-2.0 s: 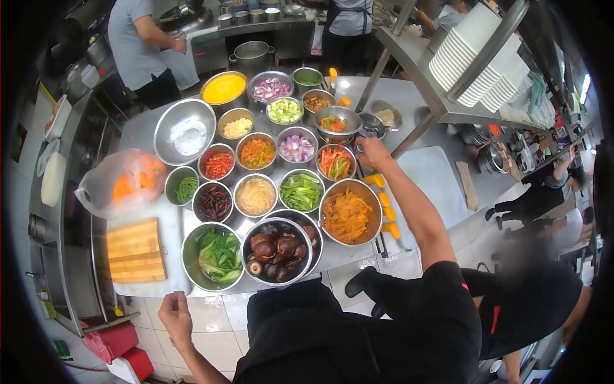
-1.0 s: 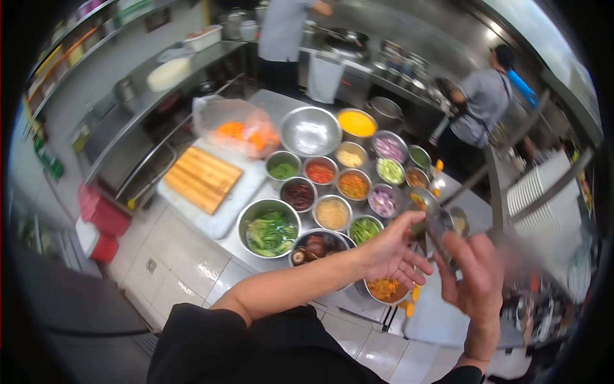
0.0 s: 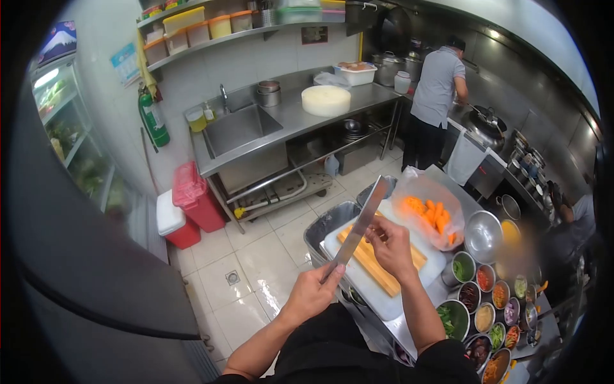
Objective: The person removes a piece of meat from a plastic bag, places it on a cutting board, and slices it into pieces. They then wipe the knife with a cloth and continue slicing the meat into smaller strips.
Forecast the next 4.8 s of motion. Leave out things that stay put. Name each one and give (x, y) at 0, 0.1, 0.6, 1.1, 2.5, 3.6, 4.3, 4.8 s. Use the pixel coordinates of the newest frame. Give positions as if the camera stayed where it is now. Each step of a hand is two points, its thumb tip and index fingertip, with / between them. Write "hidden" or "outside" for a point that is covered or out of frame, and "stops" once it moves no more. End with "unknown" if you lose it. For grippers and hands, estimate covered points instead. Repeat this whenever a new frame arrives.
steel cleaver: (359, 227) (357, 216) (317, 173) (236, 173) (290, 119) (324, 107) stops
clear plastic bag of meat: (323, 77) (323, 77) (323, 77) (323, 77) (323, 77) (332, 76) (333, 82) (350, 88)
left hand: (342, 266)/(340, 264) (338, 251)/(336, 249) (298, 183)/(298, 181) (231, 178)/(229, 184) (285, 118)/(283, 119) (321, 107)/(315, 99) stops
right hand: (368, 228)/(368, 220) (363, 217)/(365, 211) (323, 163)/(327, 158) (327, 175)/(332, 174) (325, 94)/(329, 86) (320, 76)/(323, 73) (338, 86)/(342, 92) (356, 99)/(358, 103)

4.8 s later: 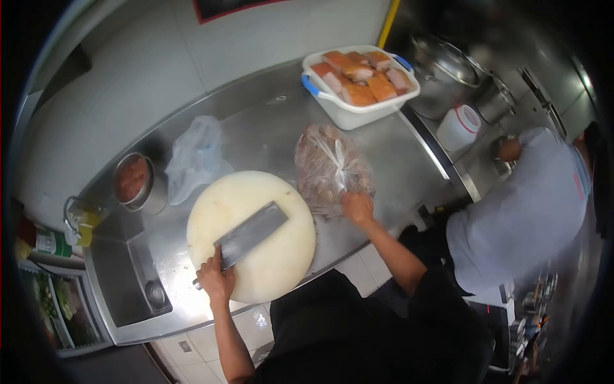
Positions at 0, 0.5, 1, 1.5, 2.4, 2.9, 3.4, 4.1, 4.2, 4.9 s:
steel cleaver: (248, 235) (249, 227) (337, 171) (356, 164) (307, 205) (270, 241) stops
clear plastic bag of meat: (331, 171) (340, 185) (352, 198) (349, 200) (351, 191) stops
empty white translucent plastic bag: (197, 156) (197, 156) (197, 156) (197, 156) (197, 156) (197, 156) (217, 147) (243, 150) (247, 152) (249, 153)
left hand: (227, 265)/(217, 243) (231, 259)/(230, 260) (328, 186)/(332, 201) (350, 185)/(351, 199) (294, 237)/(288, 242) (268, 272)/(252, 264) (227, 159)/(230, 153) (232, 165)/(216, 150) (240, 167)/(222, 153) (235, 183)/(230, 184)
right hand: (341, 194)/(346, 199) (349, 179)/(361, 172) (370, 167)/(373, 165) (372, 171)/(374, 169) (415, 168)/(427, 156) (202, 172)/(190, 158) (246, 168)/(251, 160) (276, 150)/(269, 143) (271, 159)/(265, 152) (275, 158)/(268, 142)

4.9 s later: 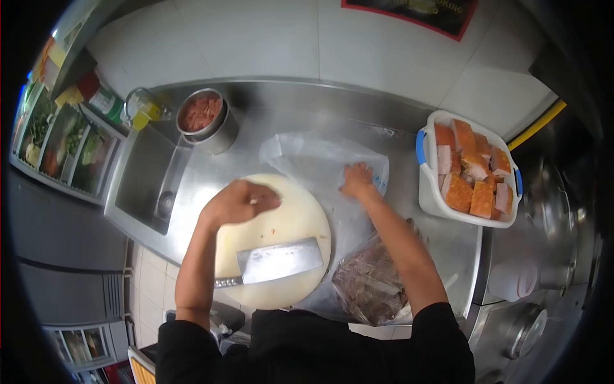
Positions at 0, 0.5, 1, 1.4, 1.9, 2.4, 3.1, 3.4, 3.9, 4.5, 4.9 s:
steel cleaver: (277, 261) (278, 261) (219, 252) (224, 262) (202, 261) (201, 263) (202, 285) (203, 277) (211, 277) (223, 269) (237, 249)
long piece of cooked meat: hidden hidden hidden hidden (411, 280) (428, 314) (251, 220) (260, 214) (267, 250) stops
left hand: (276, 204)/(275, 197) (243, 284)/(237, 250) (211, 280)/(211, 290) (214, 281)/(209, 294) (198, 282)/(197, 293) (194, 284)/(193, 294) (196, 310)/(201, 318) (200, 304)/(205, 311) (207, 307)/(207, 314) (213, 307)/(207, 309) (226, 281)/(221, 285)
right hand: (343, 187)/(348, 166) (338, 185)/(343, 164) (412, 294)/(416, 289) (393, 299)/(413, 292) (404, 290)/(409, 288) (422, 320)/(437, 292) (278, 256)/(255, 233) (252, 229)/(232, 213) (241, 266)/(242, 250) stops

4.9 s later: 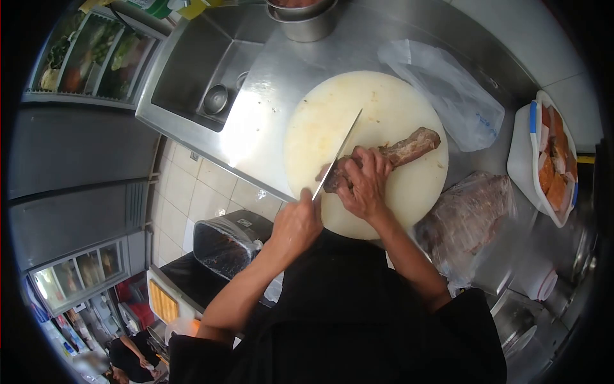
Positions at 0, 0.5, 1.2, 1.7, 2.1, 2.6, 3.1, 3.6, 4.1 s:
steel cleaver: (337, 156) (337, 154) (329, 172) (350, 115) (345, 156) (338, 165) (350, 114) (341, 166) (359, 128)
long piece of cooked meat: (382, 160) (385, 159) (387, 157) (388, 157) (390, 157) (391, 155) (392, 154) stops
left hand: (318, 197)/(307, 202) (318, 204)/(304, 208) (310, 217)/(298, 223) (334, 151)/(321, 154) (324, 210)/(313, 212) (323, 210)/(309, 211) (334, 154)/(321, 160) (325, 216)/(312, 219) (346, 168)/(336, 166)
right hand: (340, 179)/(343, 164) (341, 176)/(347, 155) (339, 177)/(343, 162) (346, 168)/(352, 154) (345, 168)/(350, 154) (342, 170)/(348, 155) (349, 163)/(355, 153) stops

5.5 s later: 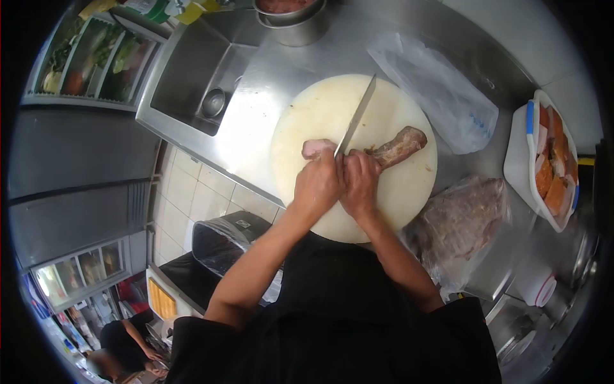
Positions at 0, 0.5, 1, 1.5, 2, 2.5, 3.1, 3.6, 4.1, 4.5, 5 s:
steel cleaver: (356, 116) (340, 152) (346, 145) (356, 126) (364, 112) (275, 118) (273, 216) (254, 204) (248, 210) (280, 213) (284, 211)
long piece of cooked meat: (385, 156) (383, 156) (383, 155) (386, 155) (388, 159) (378, 174) (371, 178) stops
pile of pink meat slices: (318, 151) (318, 151) (318, 151) (318, 151) (318, 151) (320, 166) (309, 164) (305, 152) stops
small meat end slice: hidden hidden hidden hidden hidden hidden hidden hidden (309, 129) (314, 125) (334, 101)
left hand: (341, 157)/(329, 158) (321, 202)/(308, 205) (327, 194)/(315, 186) (339, 170)/(327, 160) (347, 151)/(338, 152) (265, 150)/(270, 161) (267, 242)/(269, 256) (247, 229)/(252, 240) (244, 237)/(251, 249) (266, 237)/(270, 248) (269, 237)/(269, 245)
right hand: (340, 168)/(344, 159) (342, 170)/(346, 160) (340, 173)/(345, 162) (339, 170)/(345, 160) (340, 171)/(347, 158) (345, 161)/(329, 143) (326, 161)/(312, 142) (310, 131)/(313, 121) (312, 131)/(314, 118) (319, 122)/(320, 119) (336, 94)/(335, 91)

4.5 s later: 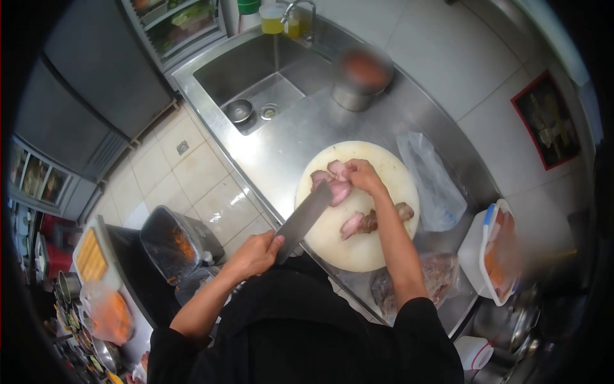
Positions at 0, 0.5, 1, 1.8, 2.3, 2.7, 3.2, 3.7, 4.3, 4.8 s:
steel cleaver: (303, 219) (304, 219) (303, 211) (305, 188) (278, 194) (279, 198) (278, 203) (294, 204) (357, 208) (357, 214)
small meat end slice: (340, 170) (365, 159) (368, 170) (375, 174) (375, 174) (372, 183) (368, 196) hidden hidden hidden
left hand: (283, 234)/(274, 248) (283, 236)/(274, 245) (284, 229)/(272, 244) (287, 203)/(274, 215) (263, 214)/(255, 234) (262, 221)/(254, 239) (260, 228)/(251, 245) (271, 234)/(260, 237) (330, 236)/(318, 236) (328, 244)/(318, 244)
right hand: (344, 170)/(344, 168) (369, 155)/(367, 153) (371, 169)/(378, 163) (349, 178)/(350, 175) (335, 194)/(338, 175) (350, 179)/(355, 161) (369, 195)/(369, 184) (371, 212)/(375, 201) (352, 223)/(362, 208) (354, 222)/(362, 210)

